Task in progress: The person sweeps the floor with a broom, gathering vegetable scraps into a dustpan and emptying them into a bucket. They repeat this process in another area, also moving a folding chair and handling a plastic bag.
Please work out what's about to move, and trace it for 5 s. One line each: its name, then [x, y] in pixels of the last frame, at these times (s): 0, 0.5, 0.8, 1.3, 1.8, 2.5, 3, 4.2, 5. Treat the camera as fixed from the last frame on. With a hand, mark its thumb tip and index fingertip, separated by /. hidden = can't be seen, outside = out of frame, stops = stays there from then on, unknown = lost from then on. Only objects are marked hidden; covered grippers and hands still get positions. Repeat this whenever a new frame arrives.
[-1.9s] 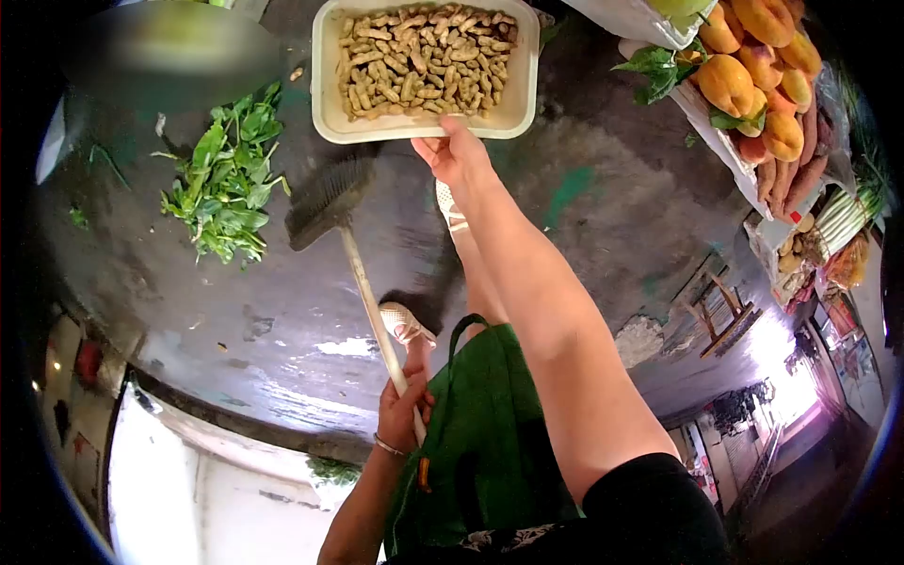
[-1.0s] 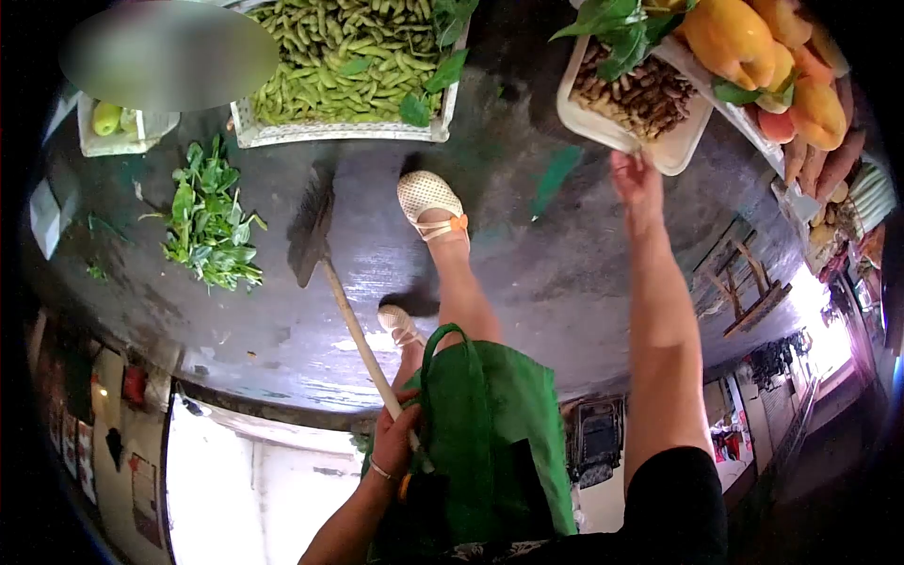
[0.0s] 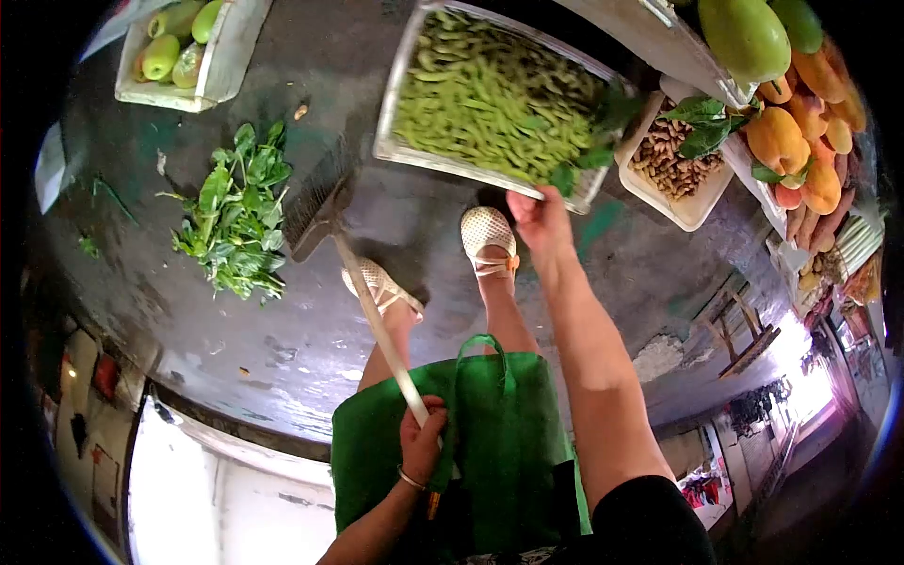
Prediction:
broom with a pale wooden handle: [356, 275] [364, 280] [359, 293] [333, 372] [375, 330] [131, 334] [205, 328] [90, 293] [85, 303]
white crate of green bean pods: [501, 105] [547, 77] [514, 59] stops
pile of broad green leaves: [237, 215] [237, 215] [237, 215] [237, 215] [237, 215] [192, 282] [148, 305] [115, 206] [114, 172]
left hand: [441, 412]/[438, 404] [448, 410]/[444, 401] [442, 418]/[440, 402] [434, 498]/[425, 474] [365, 522]/[327, 495] [313, 510]/[282, 473] [298, 509]/[274, 471] [280, 503]/[286, 467] [267, 504]/[278, 470]
right hand: [540, 183]/[529, 181] [584, 152]/[567, 151] [531, 253]/[524, 244] [378, 466]/[376, 442] [424, 393]/[420, 395] [149, 355]/[153, 358] [219, 351]/[226, 353] [91, 303]/[88, 280] [83, 302]/[87, 297]

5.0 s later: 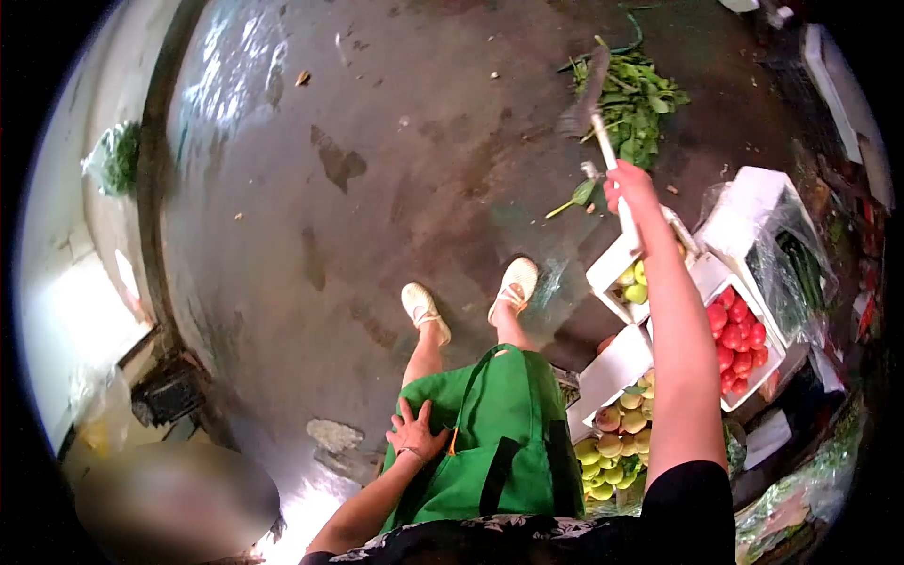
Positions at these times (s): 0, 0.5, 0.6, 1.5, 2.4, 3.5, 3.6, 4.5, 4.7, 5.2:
broom with a pale wooden handle: [605, 141] [616, 253] [648, 209] [753, 152] [873, 256] hidden hidden hidden hidden hidden
pile of broad green leaves: [630, 102] [623, 119] stops
right hand: [608, 173]/[605, 165] [629, 280]/[630, 285] [657, 244]/[654, 242] [737, 185]/[736, 182] [870, 280]/[858, 262] unknown

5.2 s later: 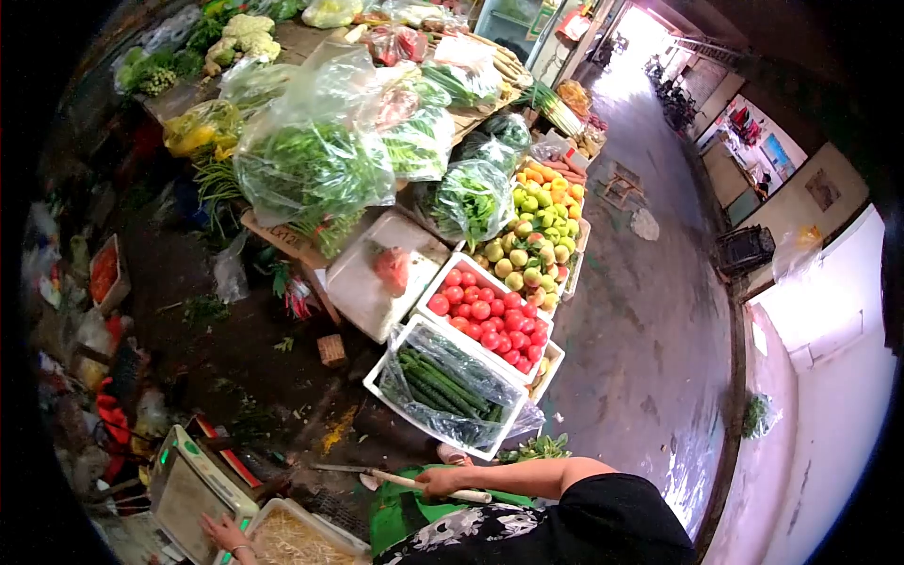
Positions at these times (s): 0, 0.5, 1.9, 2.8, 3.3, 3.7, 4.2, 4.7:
broom with a pale wooden handle: [395, 480] [359, 472] [202, 331] [221, 340] [225, 299] [241, 342] [259, 327] [201, 338]
clear plastic bag: [230, 268] [230, 268] [230, 268] [230, 268] [236, 280] [272, 367] [383, 408] [383, 408]
clump of green stems and scraps: [205, 308] [205, 308] [205, 308] [240, 392] [230, 387] [226, 388] [231, 393] [231, 393]
left hand: [218, 519]/[199, 510] [202, 503]/[187, 502] [177, 480]/[162, 479] [171, 472]/[163, 480] stops
right hand: [426, 495]/[417, 487] [384, 491]/[381, 488] [223, 337]/[224, 339] [250, 341]/[247, 336] [234, 301]/[240, 306] [268, 345]/[270, 341] [284, 345]/[280, 337] [228, 346]/[223, 338]

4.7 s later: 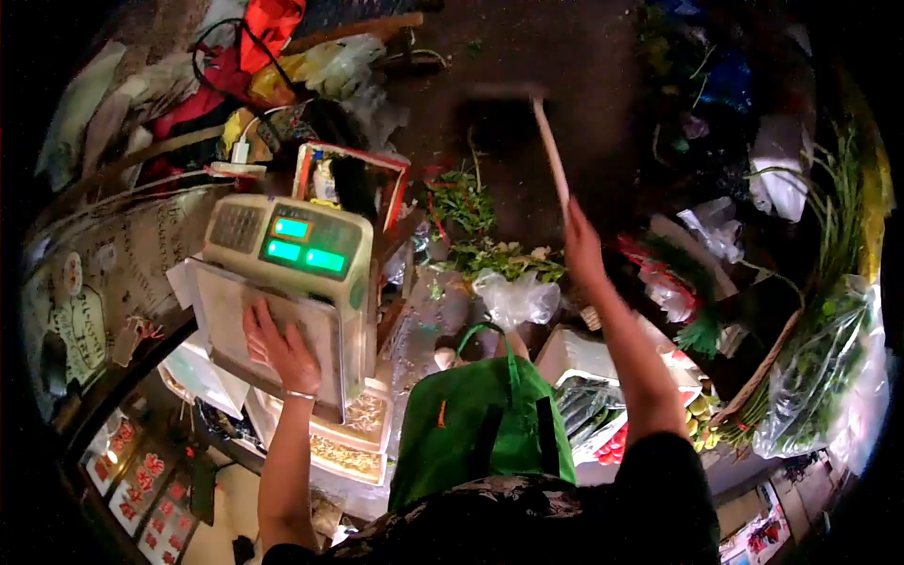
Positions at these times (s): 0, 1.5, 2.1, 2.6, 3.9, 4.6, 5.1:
broom with a pale wooden handle: [549, 144] [496, 388] [564, 240] [538, 347] [568, 332] [561, 344] [601, 276]
clump of green stems and scraps: [480, 240] [457, 347] [467, 319] stops
right hand: [568, 222]/[574, 198] [505, 440]/[513, 421] [552, 285]/[562, 267] [554, 418]/[556, 402] [582, 405]/[583, 385] [554, 403]/[561, 386] [584, 349]/[594, 331]

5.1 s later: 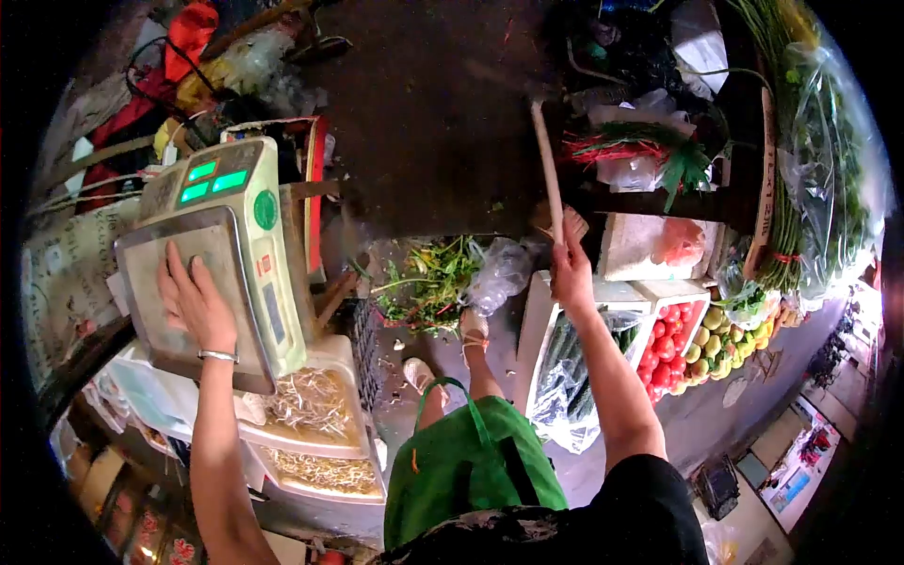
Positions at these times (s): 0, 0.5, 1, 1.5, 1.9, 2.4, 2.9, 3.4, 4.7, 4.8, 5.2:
broom with a pale wooden handle: [547, 155] [544, 193] [548, 190] [534, 194] [563, 157] [489, 315] [440, 142] [501, 221] [465, 327] [471, 358] [462, 341]
clump of green stems and scraps: [429, 280] [429, 280] [429, 280] [429, 280] [429, 280] [429, 280] [429, 280] [429, 280] [412, 315] stops
right hand: [559, 245]/[563, 225] [553, 261]/[556, 243] [556, 247]/[557, 234] [537, 257]/[540, 245] [560, 223]/[565, 208] [541, 393]/[541, 372] [466, 204]/[468, 187] [547, 307]/[548, 282] [512, 391]/[513, 368] [523, 418]/[523, 399] [482, 385]/[485, 365]

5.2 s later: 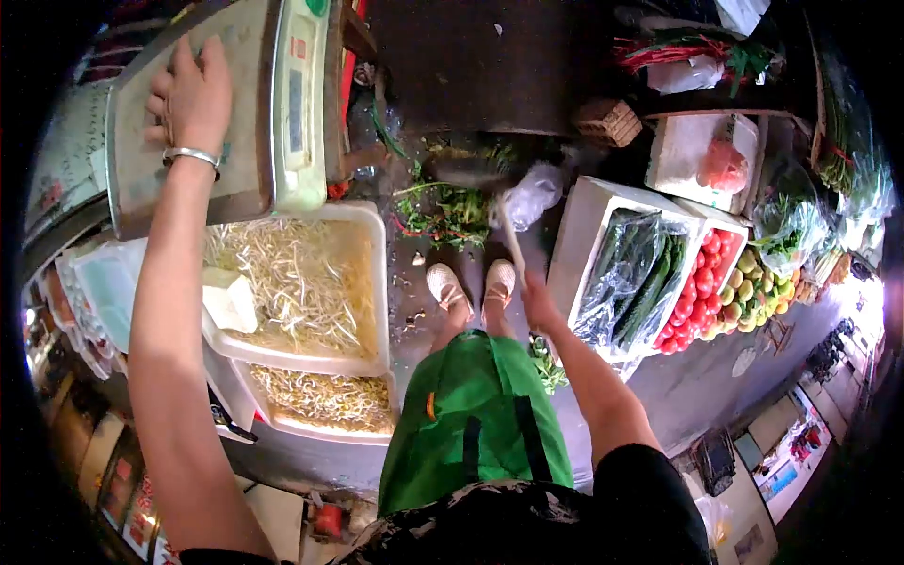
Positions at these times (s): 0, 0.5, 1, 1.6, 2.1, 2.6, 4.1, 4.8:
broom with a pale wooden handle: [508, 230] [559, 209] [486, 245] [464, 251] [464, 251] [464, 251] [485, 266] [490, 287]
clear plastic bag: [531, 196] [513, 215] [513, 223] [504, 203] [544, 193] [397, 160] [394, 213] hidden
clump of green stems and scraps: [444, 209] [456, 246] [463, 247] [454, 243] [454, 243] [454, 243] [461, 268] [456, 288]
left hand: [212, 41]/[178, 36] [201, 48]/[173, 40] [183, 63]/[174, 41] [203, 42]/[189, 40] [172, 49]/[168, 52] [178, 49]/[174, 51] [235, 246]/[196, 200] [469, 447]/[453, 429]
right hand: [526, 290]/[529, 266] [567, 268]/[568, 250] [505, 338]/[502, 313] [501, 213]/[502, 217] [546, 202]/[544, 191] [348, 199]/[339, 193] [516, 303]/[509, 282] [532, 325]/[521, 305]

